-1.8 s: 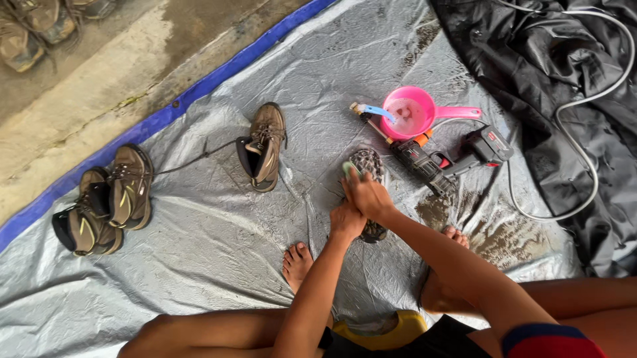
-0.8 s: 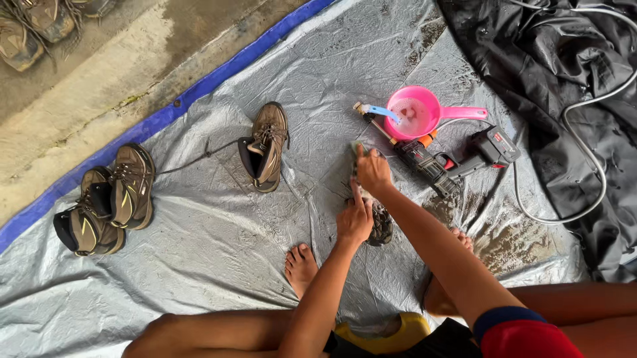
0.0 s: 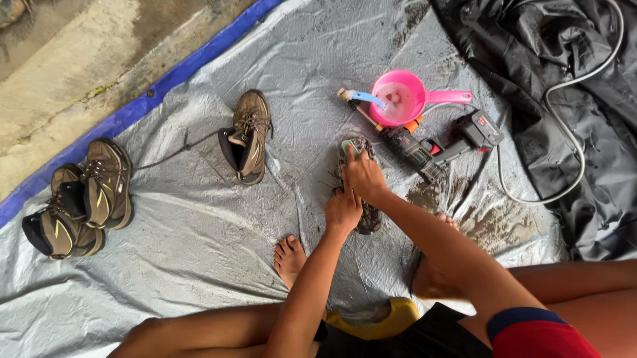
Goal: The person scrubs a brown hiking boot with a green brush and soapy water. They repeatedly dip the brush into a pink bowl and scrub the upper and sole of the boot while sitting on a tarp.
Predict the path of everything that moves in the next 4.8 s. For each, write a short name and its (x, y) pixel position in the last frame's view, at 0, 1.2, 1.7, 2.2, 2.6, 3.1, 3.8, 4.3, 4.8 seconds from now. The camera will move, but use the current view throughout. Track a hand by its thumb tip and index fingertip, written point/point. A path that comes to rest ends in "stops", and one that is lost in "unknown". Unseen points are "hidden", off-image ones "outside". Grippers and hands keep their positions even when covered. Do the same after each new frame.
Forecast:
green scrub brush: (349, 151) (358, 140) (367, 164) (372, 152) (373, 164) (369, 142) (382, 136) (402, 104) (385, 129)
soapy brown hiking boot: (362, 187) (365, 190) (364, 186) (362, 186) (362, 185) (363, 187) (363, 181) (350, 172) (343, 167)
left hand: (359, 194)/(347, 173) (361, 192)/(348, 168) (361, 191)/(348, 167) (359, 189)/(346, 165) (362, 189)/(347, 165) (362, 188)/(348, 165) (379, 205)/(345, 159) (350, 194)/(347, 154) (342, 183)/(339, 153)
right hand: (348, 167)/(351, 146) (354, 155)/(358, 134) (375, 184)/(369, 158) (375, 173)/(372, 148) (378, 185)/(376, 161) (369, 161)/(370, 139) (372, 145)/(378, 132) (402, 109)/(407, 106) (379, 138)/(385, 119)

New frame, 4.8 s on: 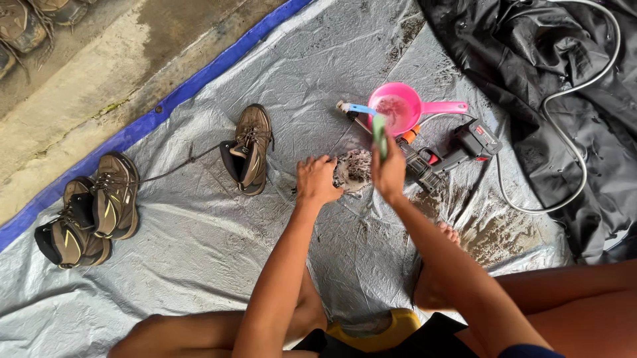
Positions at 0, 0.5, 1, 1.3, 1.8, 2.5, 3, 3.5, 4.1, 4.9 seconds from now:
green scrub brush: (380, 136) (345, 175) (342, 165) (343, 161) (346, 156) (335, 147) (341, 171) (344, 182) (342, 183) (351, 170)
right hand: (374, 145)/(380, 127) (344, 193)/(346, 173) (341, 183)/(342, 164) (343, 178)/(344, 157) (345, 171)/(347, 152) (337, 159)/(336, 140) (343, 188)/(343, 166) (345, 202)/(344, 178) (347, 201)/(342, 178) (352, 191)/(354, 167)

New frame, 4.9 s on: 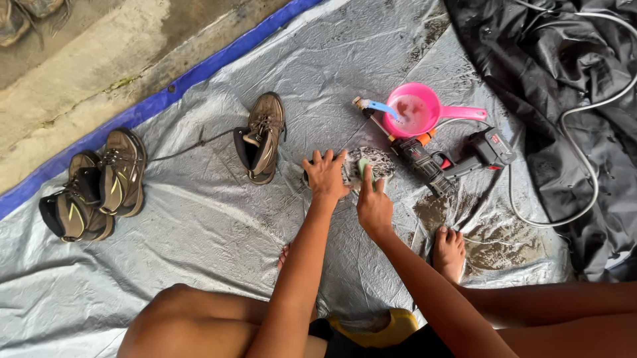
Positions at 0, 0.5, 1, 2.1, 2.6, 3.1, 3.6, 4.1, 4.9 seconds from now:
green scrub brush: (365, 169) (367, 146) (366, 155) (371, 166) (364, 139) (372, 157) (382, 169) (376, 144) (397, 172)
left hand: (349, 188)/(345, 151) (350, 188)/(349, 147) (351, 189)/(356, 150) stops
right hand: (364, 190)/(368, 166) (365, 158)/(369, 142) (366, 171)/(367, 150) (372, 188)/(372, 162) (364, 153)/(365, 133) (372, 173)/(373, 153) (379, 190)/(382, 167) (375, 154)/(376, 137) (395, 183)/(397, 166)

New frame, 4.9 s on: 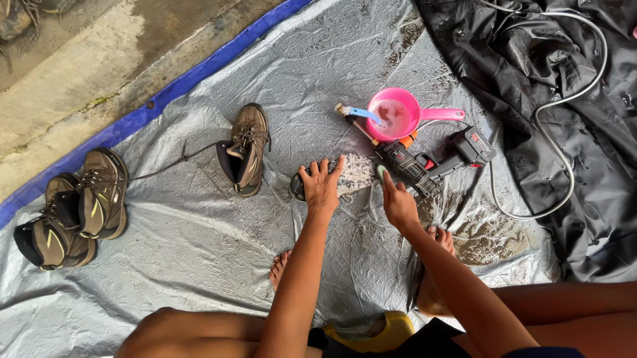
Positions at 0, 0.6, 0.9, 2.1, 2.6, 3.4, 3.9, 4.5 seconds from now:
green scrub brush: (383, 176) (381, 167) (371, 176) (365, 180) (357, 156) (360, 185) (344, 148) (339, 146)
left hand: (332, 201)/(342, 157) (330, 199)/(341, 158) (332, 197)/(342, 158) (331, 194)/(339, 157) (330, 194)/(340, 157) (328, 198)/(329, 154) (329, 198)/(330, 159) (337, 192)/(330, 164)
right hand: (382, 187)/(382, 170) (378, 179)/(380, 163) (367, 188)/(370, 171) (361, 195)/(366, 178) (357, 167)/(358, 151) (360, 201)/(360, 180) (344, 163)/(345, 143) (341, 164)/(342, 146)

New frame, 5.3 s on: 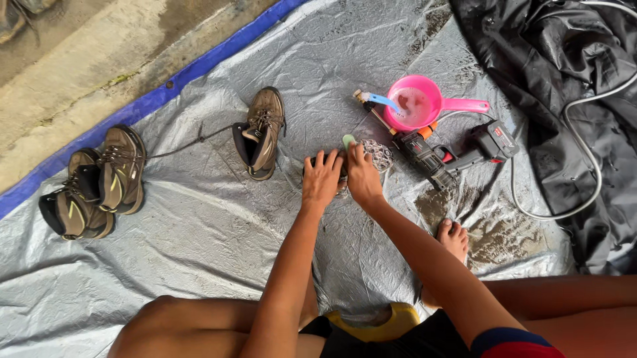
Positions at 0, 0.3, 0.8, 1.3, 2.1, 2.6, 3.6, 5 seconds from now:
green scrub brush: (349, 144) (357, 169) (362, 167) (358, 138) (363, 165) (354, 155) (347, 144) (363, 135)
right hand: (349, 165)/(346, 143) (365, 196)/(360, 168) (368, 191)/(364, 170) (356, 155)/(355, 142) (369, 192)/(366, 167) (356, 177)/(352, 154) (350, 163)/(347, 140) (363, 154)/(365, 130)

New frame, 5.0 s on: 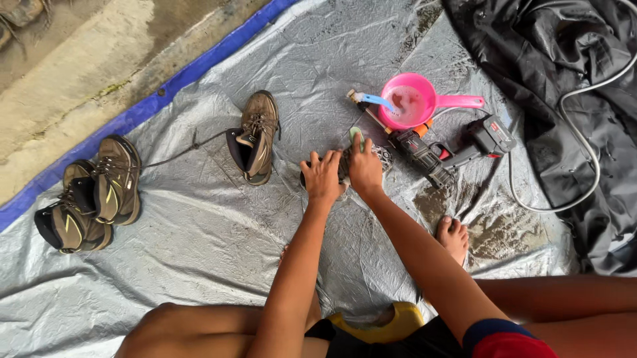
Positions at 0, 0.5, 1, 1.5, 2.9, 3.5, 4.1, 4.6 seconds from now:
green scrub brush: (356, 137) (364, 153) (379, 175) (375, 145) (395, 169) (382, 176) (382, 170) (377, 146)
left hand: (342, 186)/(339, 153) (344, 186)/(342, 151) (349, 186)/(351, 148) (348, 187)/(351, 151) stops
right hand: (358, 156)/(358, 132) (367, 176)/(364, 151) (381, 198)/(380, 174) (374, 164)/(377, 142) (394, 182)/(394, 164) (377, 188)/(384, 174) (377, 186)/(383, 166) (374, 158)/(378, 140)

